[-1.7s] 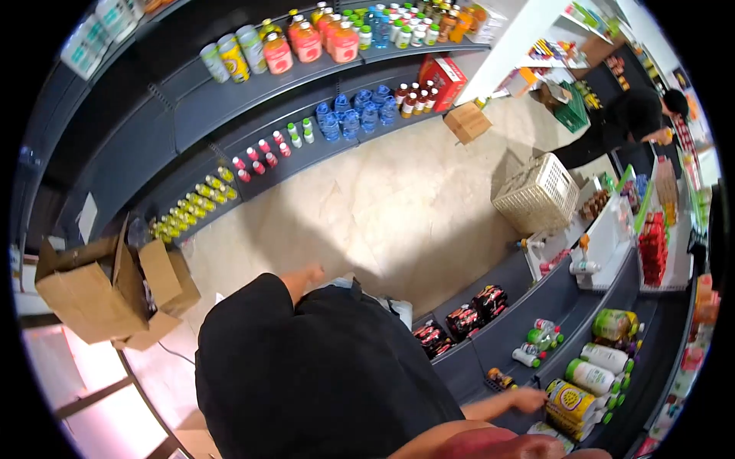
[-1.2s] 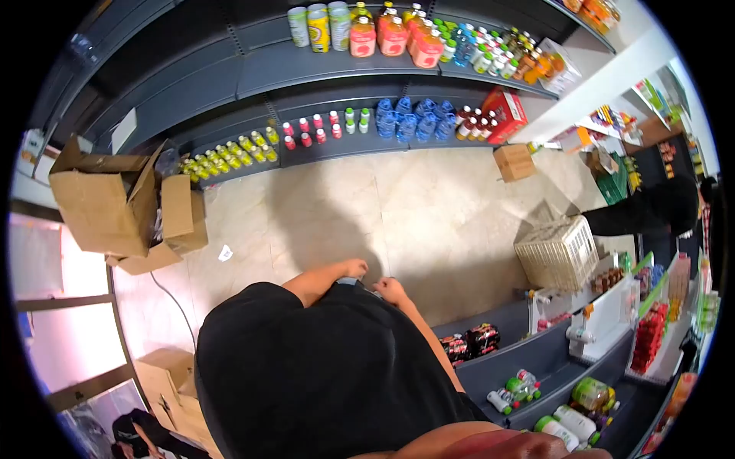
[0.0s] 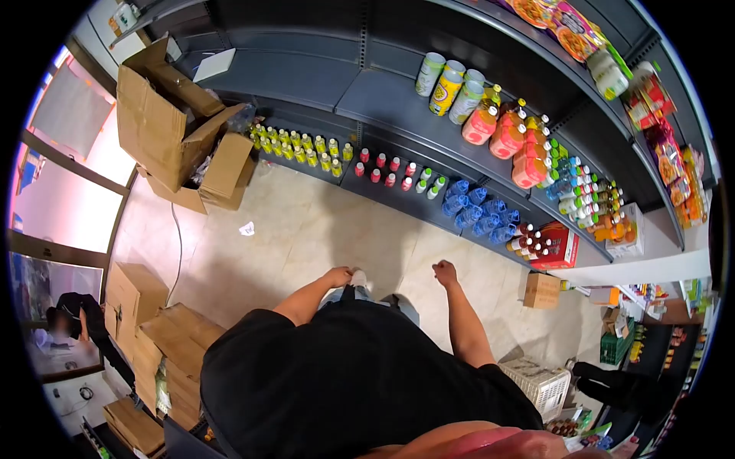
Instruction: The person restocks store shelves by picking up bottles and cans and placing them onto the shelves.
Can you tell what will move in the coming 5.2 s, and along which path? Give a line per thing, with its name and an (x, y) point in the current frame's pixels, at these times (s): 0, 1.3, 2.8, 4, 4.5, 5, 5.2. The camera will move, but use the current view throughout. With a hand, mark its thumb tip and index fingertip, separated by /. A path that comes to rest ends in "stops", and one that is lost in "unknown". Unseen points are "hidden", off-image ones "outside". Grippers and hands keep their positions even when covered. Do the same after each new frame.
tall green and white can: (466, 98) (470, 90) (461, 219) (416, 428) outside outside outside
left hand: (353, 279)/(353, 275) (404, 177)/(407, 171) (452, 215)/(480, 214) (434, 437)/(435, 456) outside outside outside
right hand: (431, 264)/(435, 269) (460, 90)/(472, 71) (467, 203)/(490, 213) (434, 420)/(423, 437) (430, 457)/outside outside outside

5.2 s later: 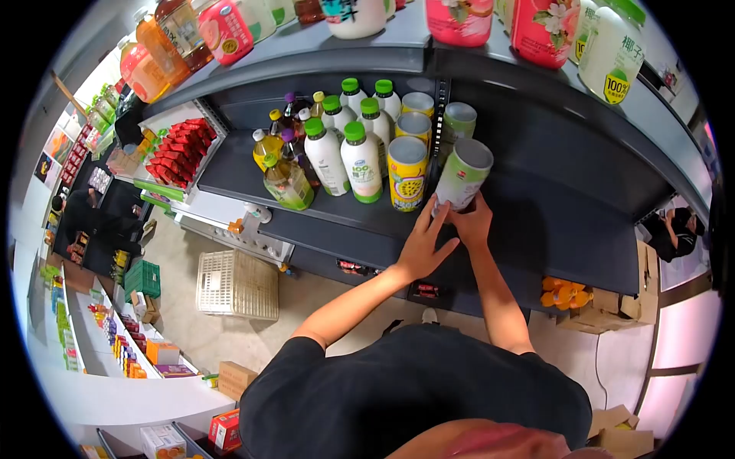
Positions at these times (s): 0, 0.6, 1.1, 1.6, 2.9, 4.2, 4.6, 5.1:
tall green and white can: (463, 174) (464, 159) (456, 156) (456, 156) hidden hidden hidden hidden
left hand: (455, 242)/(447, 202) (457, 201)/(443, 174) (457, 203)/(440, 174) (458, 208)/(444, 177) (419, 410)/(417, 409) (487, 434)/(485, 433) (515, 416)/(512, 412) (516, 450)/(515, 447)
right hand: (441, 205)/(463, 185) (453, 202)/(473, 173) (452, 198)/(470, 171) (457, 198)/(470, 173) (365, 309)/(364, 309) (414, 388)/(411, 385) (424, 435)/(423, 434) outside

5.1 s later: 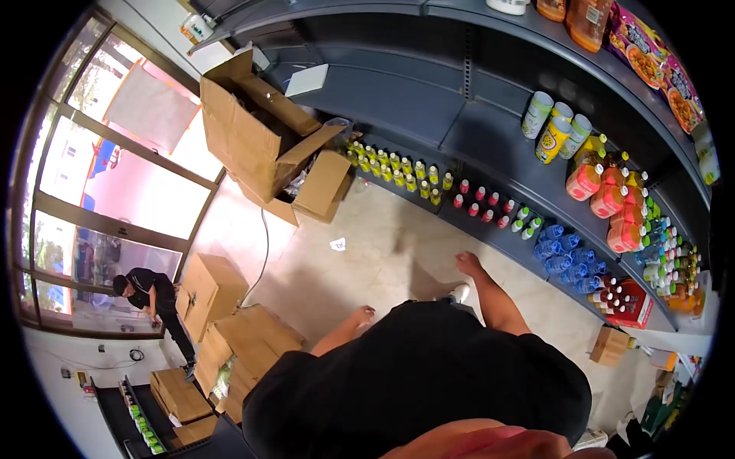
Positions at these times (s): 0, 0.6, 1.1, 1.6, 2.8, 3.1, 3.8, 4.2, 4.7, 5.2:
tall green and white can: (536, 115) (536, 115) (536, 119) (533, 121) (516, 276) (467, 362) outside outside outside outside
left hand: (375, 315)/(376, 312) (462, 210)/(464, 208) (539, 129)/(529, 110) (533, 137)/(532, 119) (491, 275)/(518, 279) (460, 340)/(473, 361) (391, 455)/outside outside outside outside
right hand: (453, 259)/(453, 258) (526, 292)/(527, 291) (650, 223)/(657, 221) (556, 149)/(568, 146) (505, 269)/(526, 287) (467, 348)/(470, 374) (415, 447)/(383, 458) outside outside outside

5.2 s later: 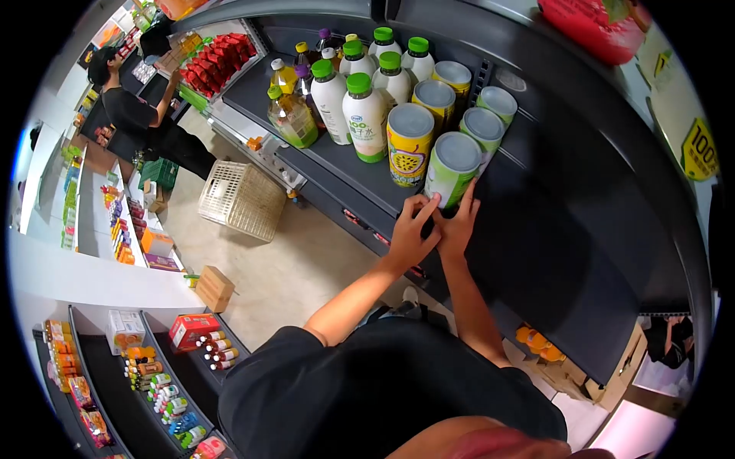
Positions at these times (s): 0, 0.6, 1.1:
tall green and white can: (451, 169) (447, 173) (445, 186)
left hand: (434, 227)/(439, 195) (437, 214)/(418, 177) (344, 359)/(337, 354)
right hand: (430, 203)/(472, 179) (435, 210)/(465, 188) (412, 238)/(411, 217)

